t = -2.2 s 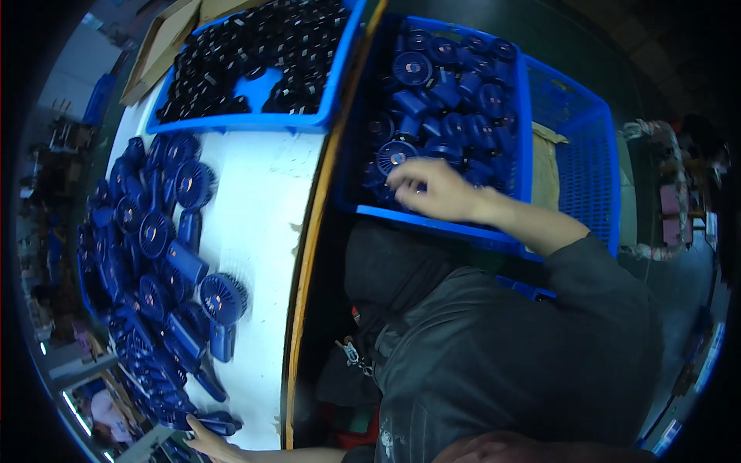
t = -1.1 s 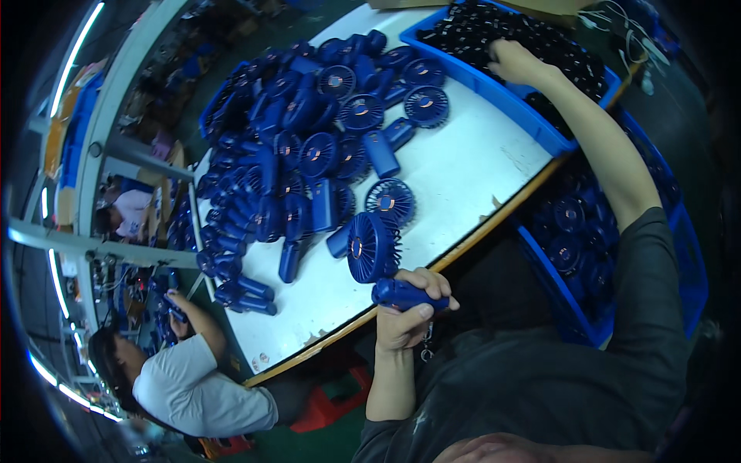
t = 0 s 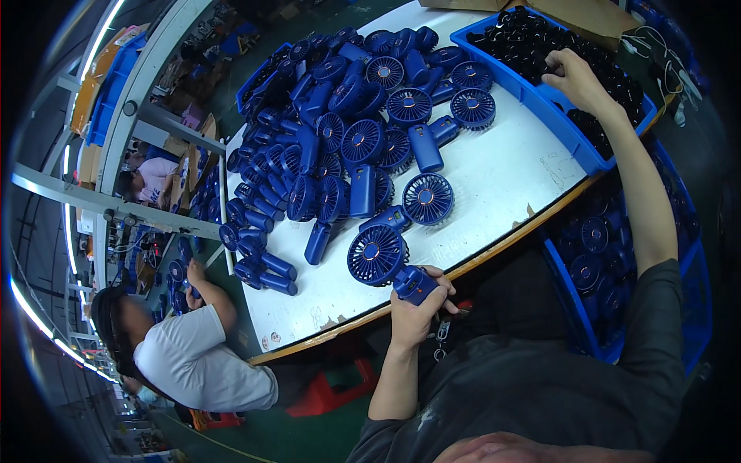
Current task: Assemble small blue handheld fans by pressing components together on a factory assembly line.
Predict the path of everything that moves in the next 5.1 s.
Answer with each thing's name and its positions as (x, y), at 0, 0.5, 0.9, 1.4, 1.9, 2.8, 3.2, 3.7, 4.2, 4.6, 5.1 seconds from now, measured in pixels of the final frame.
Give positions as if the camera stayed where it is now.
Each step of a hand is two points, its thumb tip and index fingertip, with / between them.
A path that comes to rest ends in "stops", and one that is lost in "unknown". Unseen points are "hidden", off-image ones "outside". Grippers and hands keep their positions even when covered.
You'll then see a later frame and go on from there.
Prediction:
blue handheld fan: (390, 267) (395, 266) (394, 266) (424, 272) (425, 272) (518, 251) (524, 252) (525, 268) (533, 265) (587, 250) (646, 240)
small black plastic clip: hidden (551, 80) (480, 198) (425, 280) hidden hidden hidden hidden hidden hidden hidden
left hand: (444, 289)/(438, 274) (449, 286)/(443, 271) (448, 279)/(443, 262) (445, 306)/(465, 287) (419, 283)/(440, 258) (491, 302)/(500, 290) (499, 306)/(506, 294) (497, 325)/(505, 306) (492, 322)/(499, 301) (493, 311)/(500, 292) (484, 301)/(489, 285)
right hand: (547, 76)/(551, 63) (546, 85)/(561, 88) (497, 206)/(497, 200) (451, 290)/(431, 270) (442, 314)/(430, 274) (515, 284)/(484, 257) (516, 285)/(493, 259) (511, 303)/(497, 275) (519, 292)/(508, 268) (571, 273)/(564, 249) (627, 253)/(626, 243)

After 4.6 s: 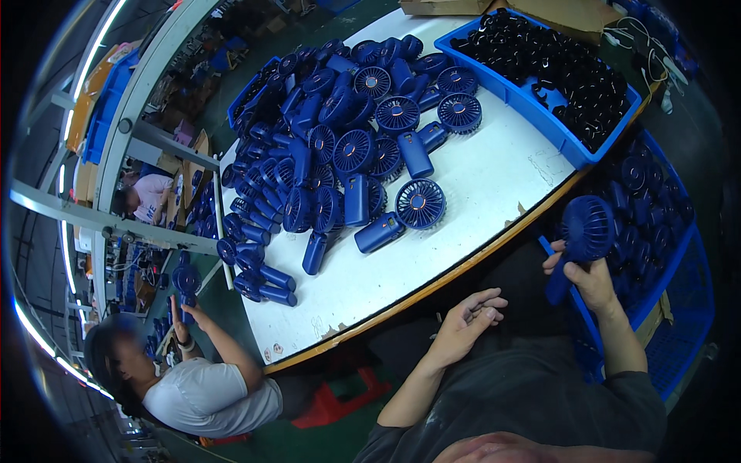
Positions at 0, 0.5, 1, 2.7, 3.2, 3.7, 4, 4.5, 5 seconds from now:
blue handheld fan: (581, 243) (640, 229) (664, 235) hidden hidden hidden hidden hidden hidden
blue handheld fan: (263, 289) (263, 289) (263, 289) (260, 300) (295, 308) (409, 290) (401, 305) (380, 296) (370, 298)
left hand: (492, 309)/(498, 290) (482, 300)/(486, 284) (470, 301)/(473, 287) (255, 294)/(252, 293) (293, 320)/(294, 305) (399, 314)/(376, 276) (372, 299)/(385, 277) (422, 336)/(416, 303) (433, 311)/(423, 290)
right hand: (567, 267)/(558, 244) (622, 244)/(621, 233) (649, 250)/(651, 257) (511, 276)/(506, 255) (452, 304)/(442, 289) (438, 325)/(430, 307) (433, 344)/(433, 315) (520, 99)/(513, 93) (533, 79)/(517, 59)

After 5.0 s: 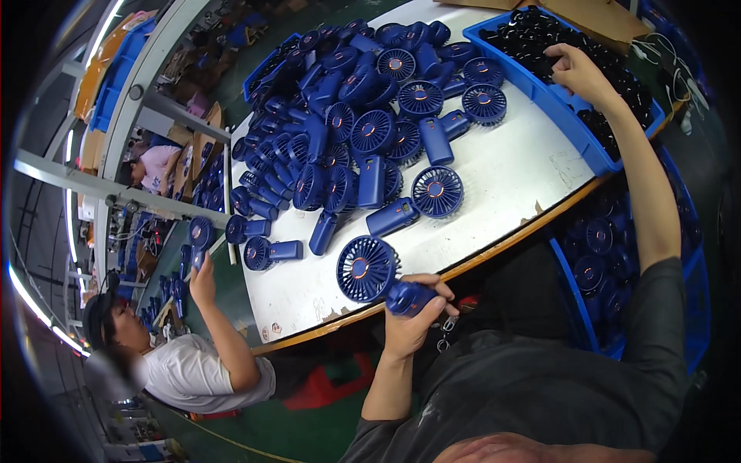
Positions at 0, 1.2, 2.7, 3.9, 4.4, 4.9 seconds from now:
blue handheld fan: (382, 279) (417, 274) (423, 273) (609, 225) (676, 248) (677, 226)
blue handheld fan: (269, 252) (269, 252) (269, 252) (269, 252) (266, 242) (289, 275)
small black plastic clip: hidden (439, 282) (457, 279) hidden hidden hidden
left hand: (444, 298)/(437, 276) (448, 300)/(456, 283) (476, 299)/(459, 294) (271, 255)/(264, 249) (250, 232)/(244, 236) (245, 261)/(224, 254)
right hand: (565, 80)/(550, 58) (454, 289)/(439, 271) (460, 298)/(444, 251) (611, 238)/(594, 224) (665, 272)/(678, 264) (670, 246)/(683, 233)

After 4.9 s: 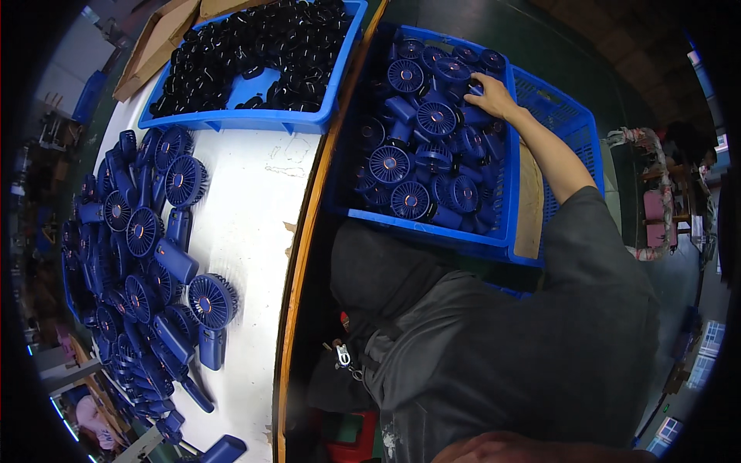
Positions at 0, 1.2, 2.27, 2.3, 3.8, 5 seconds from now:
blue handheld fan: (215, 454) (263, 347) (242, 379) (242, 374) (448, 50) hidden
left hand: outside (300, 379)/(284, 308) (290, 334)/(269, 330) (292, 331)/(272, 326) (312, 324)/(271, 302) (205, 422)/(192, 428)
right hand: (468, 97)/(473, 74) (326, 357)/(316, 327) (297, 336)/(293, 325) (298, 336)/(292, 325) (455, 53)/(459, 40) (346, 308)/(334, 305)

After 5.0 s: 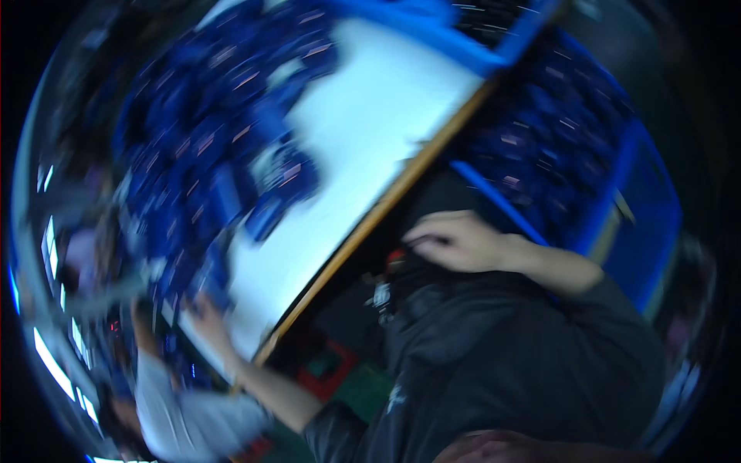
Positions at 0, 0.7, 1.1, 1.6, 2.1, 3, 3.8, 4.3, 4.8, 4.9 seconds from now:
blue handheld fan: (211, 281) (245, 310) (323, 275) (297, 283) (301, 281) (307, 278) (319, 279) (318, 284) (285, 285) (287, 283)
left hand: (201, 295)/(184, 296) (246, 321)/(248, 291) (277, 274)/(316, 242) (353, 323)/(335, 283) (353, 310)/(337, 285) (352, 302)/(337, 275) (383, 303)/(369, 281) (385, 304)/(372, 286) (356, 263)/(330, 247) (359, 263)/(334, 249)
right hand: (424, 248)/(412, 240) (365, 329)/(347, 289) (374, 316)/(369, 290) (555, 92)/(552, 74) (574, 151)/(581, 117) (551, 166)/(547, 143) (514, 161)/(511, 152) (415, 11)/(415, 8) (381, 244)/(372, 232) (386, 271)/(380, 256)

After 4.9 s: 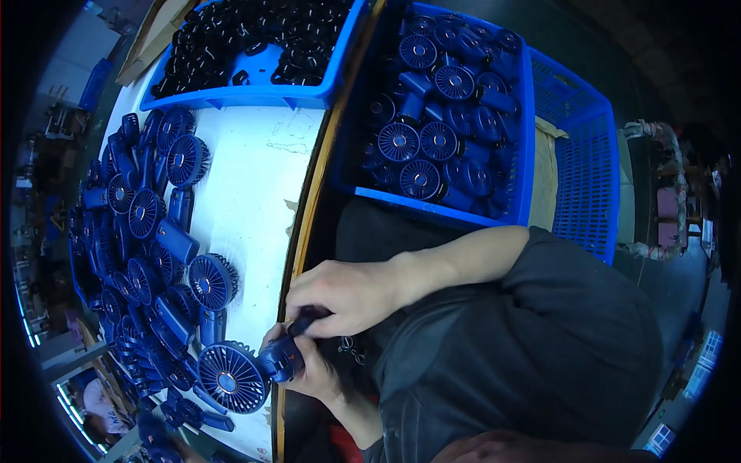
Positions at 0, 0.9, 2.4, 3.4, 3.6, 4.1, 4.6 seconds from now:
blue handheld fan: (248, 372) (275, 313) hidden hidden hidden hidden hidden
blue handheld fan: hidden hidden (195, 418) (267, 361) (266, 352) (251, 373) (256, 374)
left hand: (296, 330)/(272, 327) (284, 340)/(291, 297) (208, 417)/(201, 431) (256, 385)/(263, 324) (304, 379)/(280, 332) (299, 360)/(279, 352) (282, 340)/(256, 342)
right hand: (314, 331)/(304, 320) (322, 342)/(288, 324) (365, 245)/(348, 236) (311, 379)/(300, 355) (306, 295)/(309, 273) (238, 39)/(232, 38) (290, 340)/(279, 333)

